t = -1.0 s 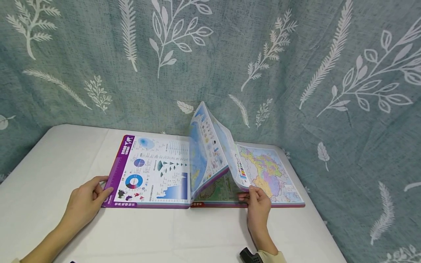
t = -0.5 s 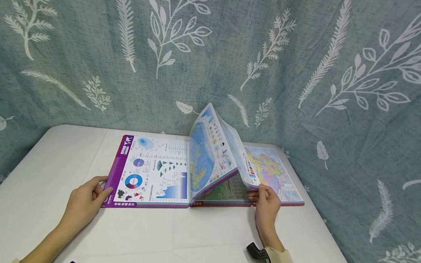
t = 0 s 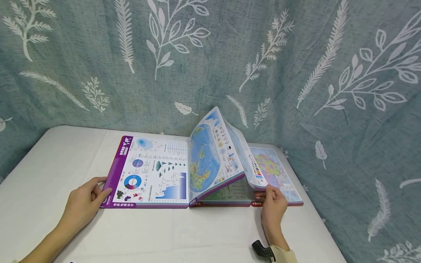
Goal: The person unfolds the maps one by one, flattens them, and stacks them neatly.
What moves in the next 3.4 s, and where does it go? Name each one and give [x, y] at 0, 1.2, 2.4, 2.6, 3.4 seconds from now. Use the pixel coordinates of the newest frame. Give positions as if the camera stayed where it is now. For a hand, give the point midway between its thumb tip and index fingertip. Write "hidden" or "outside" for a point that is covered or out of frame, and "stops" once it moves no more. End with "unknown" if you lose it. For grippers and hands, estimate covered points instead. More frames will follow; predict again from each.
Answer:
purple-edged folding world map: [212, 156] [215, 165] [211, 171] stops
right hand: [269, 184] [292, 187] [309, 192] [310, 193] [298, 192]

